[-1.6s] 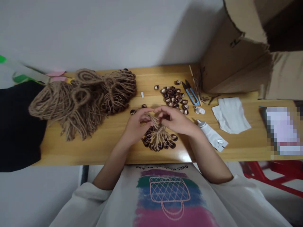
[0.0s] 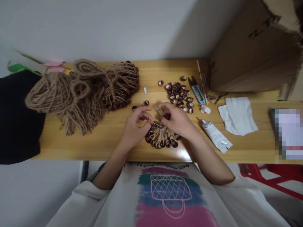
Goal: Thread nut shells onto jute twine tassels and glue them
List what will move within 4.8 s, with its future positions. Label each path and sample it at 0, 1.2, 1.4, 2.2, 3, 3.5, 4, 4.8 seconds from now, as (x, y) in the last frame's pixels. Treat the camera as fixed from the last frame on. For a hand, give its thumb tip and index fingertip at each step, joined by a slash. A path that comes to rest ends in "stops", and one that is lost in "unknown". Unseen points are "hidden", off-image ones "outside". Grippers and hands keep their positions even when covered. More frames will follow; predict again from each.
dark brown nut shell: (134, 108) (134, 108) (134, 109) (142, 114) (146, 116) (148, 118) stops
left hand: (150, 121)/(152, 111) (133, 111)/(133, 105) (136, 113)/(137, 106) (144, 116)/(145, 111) (149, 119)/(149, 114) stops
right hand: (162, 119)/(157, 108) (156, 122)/(152, 116) (156, 122)/(153, 119) (156, 121)/(153, 121) (156, 121)/(154, 121) (155, 122)/(156, 115) (158, 121)/(152, 110) (158, 121)/(153, 108)

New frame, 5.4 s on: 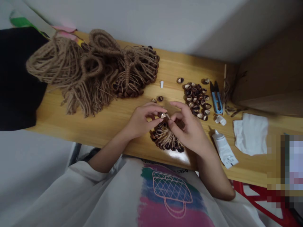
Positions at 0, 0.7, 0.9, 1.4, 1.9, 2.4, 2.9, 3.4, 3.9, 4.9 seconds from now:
dark brown nut shell: (163, 115) (163, 115) (163, 115) (164, 117) (165, 118) (166, 119) (167, 119) (167, 120) (166, 119) (165, 117)
left hand: (161, 119)/(167, 113) (161, 119)/(167, 112) (162, 120)/(166, 113) (163, 121)/(166, 114) (164, 122)/(167, 116) (163, 121)/(169, 116) (165, 122)/(170, 117) (166, 122)/(171, 118) (164, 121)/(169, 116) (163, 121)/(168, 114)

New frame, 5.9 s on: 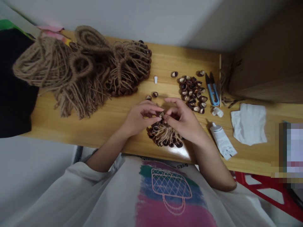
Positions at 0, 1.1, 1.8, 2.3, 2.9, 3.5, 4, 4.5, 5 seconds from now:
left hand: (160, 119)/(164, 112) (154, 115)/(158, 109) (151, 113)/(161, 110) (151, 116)/(164, 111) (151, 119)/(167, 116) (151, 117)/(167, 115) (151, 117)/(166, 114) (152, 116)/(165, 114) (148, 105)/(150, 95)
right hand: (164, 117)/(164, 102) (168, 116)/(166, 107) (168, 120)/(163, 110) (169, 120)/(164, 105) (171, 119)/(167, 103) (172, 118)/(168, 103) (173, 110)/(171, 100) (166, 119)/(164, 104) (168, 115)/(166, 102)

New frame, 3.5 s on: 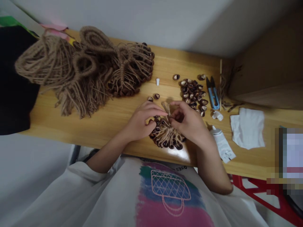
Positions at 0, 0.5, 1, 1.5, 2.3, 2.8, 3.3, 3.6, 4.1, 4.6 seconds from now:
dark brown nut shell: (150, 99) (150, 99) (150, 99) (150, 99) (155, 104) (159, 111) (159, 111) (160, 111) (161, 112) (163, 113)
left hand: (152, 119)/(168, 117) (152, 119)/(168, 117) (153, 118)/(167, 116) (149, 106)/(151, 96) (156, 107)/(156, 102) (161, 116)/(163, 109) (160, 116)/(164, 108) (160, 116)/(164, 106) (160, 116)/(163, 108) (161, 116)/(165, 110)
right hand: (173, 120)/(169, 105) (174, 113)/(172, 102) (167, 121)/(165, 106) (169, 117)/(168, 104) (172, 116)/(168, 103) (171, 117)/(170, 103) (170, 118)/(168, 103) (170, 118)/(167, 103) (169, 119)/(166, 103) (168, 121)/(165, 104)

